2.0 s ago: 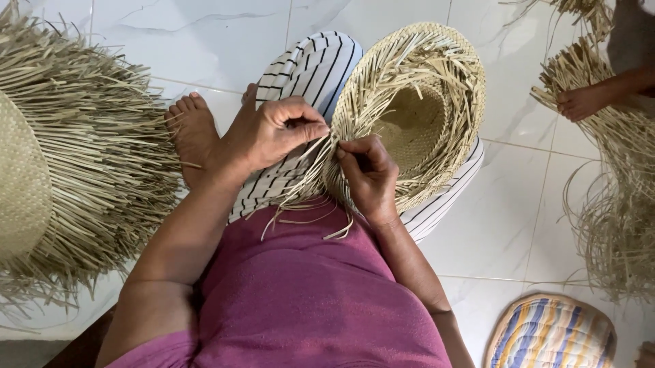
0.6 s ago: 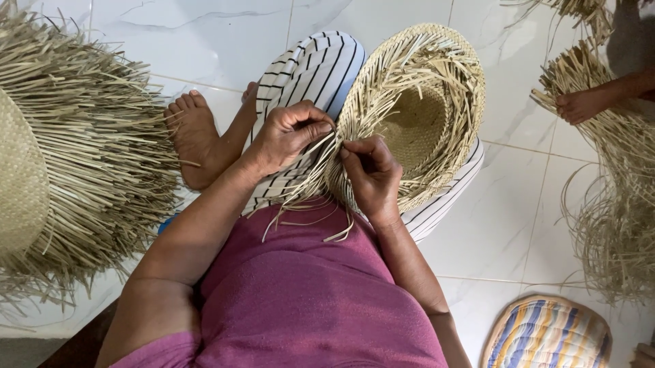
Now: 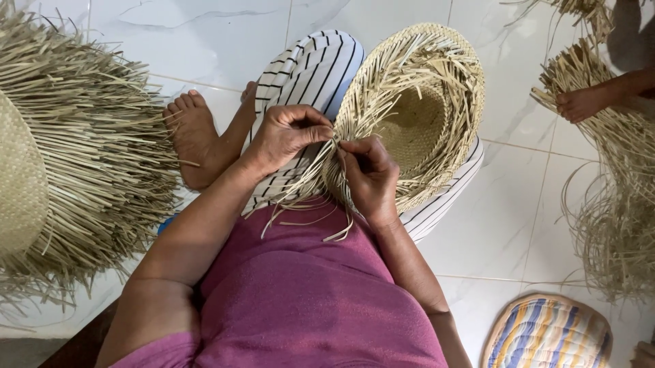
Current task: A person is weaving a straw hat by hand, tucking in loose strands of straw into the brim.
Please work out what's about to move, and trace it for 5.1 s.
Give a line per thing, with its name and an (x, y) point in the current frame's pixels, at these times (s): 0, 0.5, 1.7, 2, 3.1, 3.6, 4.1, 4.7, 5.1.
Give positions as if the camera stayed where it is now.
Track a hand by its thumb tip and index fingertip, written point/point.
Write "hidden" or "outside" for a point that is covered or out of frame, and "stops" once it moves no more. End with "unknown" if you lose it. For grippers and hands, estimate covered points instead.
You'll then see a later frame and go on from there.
left hand: (331, 135)/(328, 128) (295, 106)/(308, 95) (320, 126)/(318, 134) (321, 127)/(322, 136) (303, 103)/(316, 130) (314, 121)/(313, 133) (322, 125)/(326, 123) (328, 132)/(325, 130) (319, 138)/(330, 137)
right hand: (341, 155)/(342, 148) (332, 148)/(330, 138) (354, 192)/(342, 166) (355, 197)/(343, 171) (351, 197)/(341, 175) (376, 190)/(377, 178) (341, 165)/(335, 148) (343, 167)/(340, 152) (342, 163)/(338, 156)

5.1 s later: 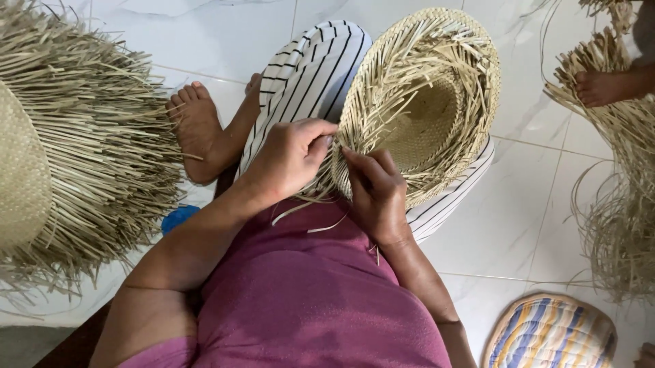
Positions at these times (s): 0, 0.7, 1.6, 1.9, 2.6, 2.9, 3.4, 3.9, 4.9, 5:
left hand: (327, 138)/(337, 137) (327, 145)/(340, 139) (333, 138)/(337, 135) (332, 162)/(338, 163) (332, 135)/(330, 129) (333, 137)/(329, 130) (326, 130)/(329, 126) (336, 142)/(333, 141) (330, 134)/(331, 134) (329, 133)/(331, 132)
right hand: (350, 163)/(346, 156) (344, 165)/(346, 156) (342, 156)/(345, 148) (342, 156)/(346, 147) (342, 156)/(346, 149) (341, 158)/(345, 151) (344, 153)/(342, 143) (343, 159)/(339, 144) (366, 191)/(346, 162) (366, 191)/(348, 164)

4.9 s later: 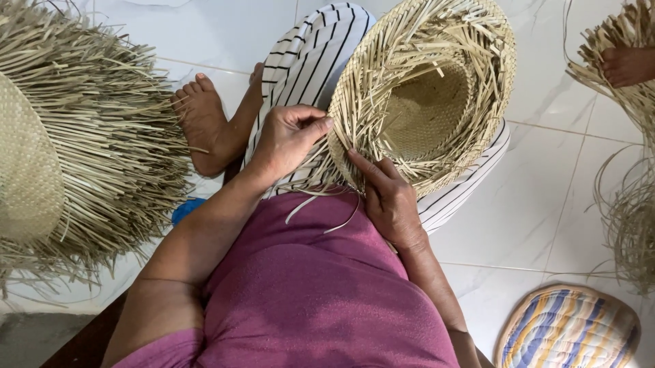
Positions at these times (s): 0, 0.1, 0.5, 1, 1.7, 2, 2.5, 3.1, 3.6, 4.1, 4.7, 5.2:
small woven straw hat with tucked brim: (422, 96) (423, 96) (423, 96) (423, 96) (424, 98) (424, 100) (421, 99) (418, 102) (417, 108) (421, 108) (423, 111) (415, 110)
left hand: (331, 125)/(332, 126) (330, 125)/(333, 123) (325, 122)/(331, 116) (327, 125)/(332, 119) (338, 118)/(337, 121) (331, 126)/(336, 120) (337, 124)/(336, 122) (337, 122)/(335, 124) (343, 108)/(342, 105) (356, 72)/(358, 73) (395, 43)/(392, 49) (421, 22)/(417, 29)
right hand: (370, 183)/(349, 154) (371, 184)/(351, 156) (367, 184)/(347, 156) (365, 186)/(347, 157) (362, 187)/(344, 159) (364, 187)/(347, 160) (365, 188)/(347, 160) (363, 188)/(343, 161) (361, 189)/(342, 166) (362, 190)/(343, 164) (361, 185)/(345, 165) (356, 184)/(339, 167)

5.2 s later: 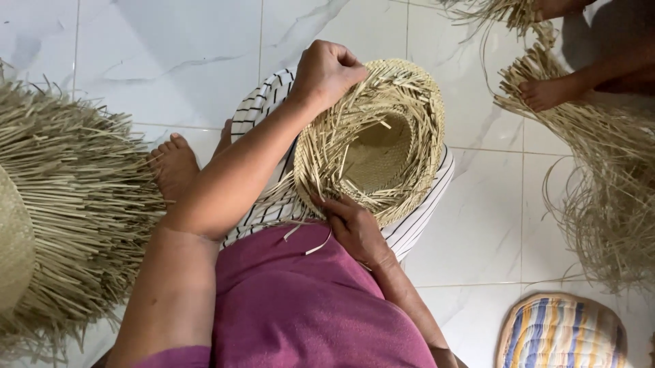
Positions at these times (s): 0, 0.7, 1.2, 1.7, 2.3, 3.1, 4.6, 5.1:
small woven straw hat with tucked brim: (370, 143) (369, 147) (377, 138) (376, 142) (383, 135) (387, 135) stops
left hand: (362, 75)/(359, 80) (387, 96)/(406, 80) unknown
right hand: (331, 214)/(314, 200) (390, 175)/(389, 163) (373, 154)/(383, 151) (375, 155)/(382, 160) (383, 151)/(389, 147) (330, 184)/(325, 169) (338, 186)/(330, 171) (335, 182)/(333, 172)

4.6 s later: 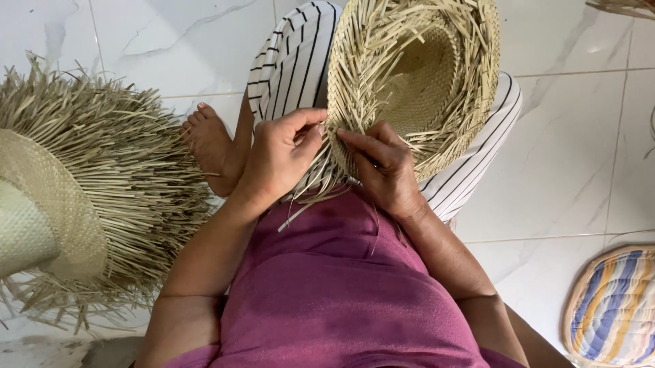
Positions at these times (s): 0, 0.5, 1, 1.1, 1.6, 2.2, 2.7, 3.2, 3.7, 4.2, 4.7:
small woven straw hat with tucked brim: (412, 82) (414, 82) (413, 85) (412, 85) (410, 86) (410, 85) (412, 83) (407, 78) (398, 76) (399, 68) (403, 69)
left hand: (317, 130)/(331, 116) (324, 133)/(336, 120) (319, 131)/(324, 125) (317, 126)/(327, 119) (317, 142)/(326, 140) (325, 127)/(317, 121) (317, 130)/(318, 122) (321, 122)/(322, 118) (331, 127)/(317, 105) (298, 93)/(294, 129) (322, 97)/(319, 95)
right hand: (354, 152)/(342, 136) (352, 147)/(347, 136) (347, 141)/(345, 132) (344, 141)/(343, 132) (343, 142)/(341, 133) (343, 144)/(341, 136) (344, 142)/(343, 133) (341, 143)/(340, 136) (341, 142)/(339, 135) (331, 124)/(321, 108) (326, 123)/(318, 107)

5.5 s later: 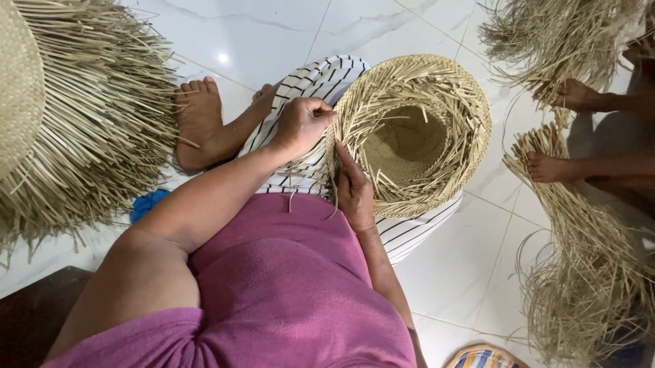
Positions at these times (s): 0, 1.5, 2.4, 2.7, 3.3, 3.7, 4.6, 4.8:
left hand: (336, 118)/(333, 117) (332, 122)/(332, 117) (336, 124)/(337, 117) (336, 126)/(337, 120) (329, 125)/(339, 123) (326, 126)/(339, 127) (319, 115)/(326, 116) (327, 130)/(329, 127)
right hand: (342, 175)/(334, 146) (350, 173)/(350, 148) (343, 156)/(341, 142) (342, 154)/(341, 141) (342, 151)/(341, 142) (343, 150)/(341, 142) (338, 147)/(340, 146) (341, 144)/(343, 141)

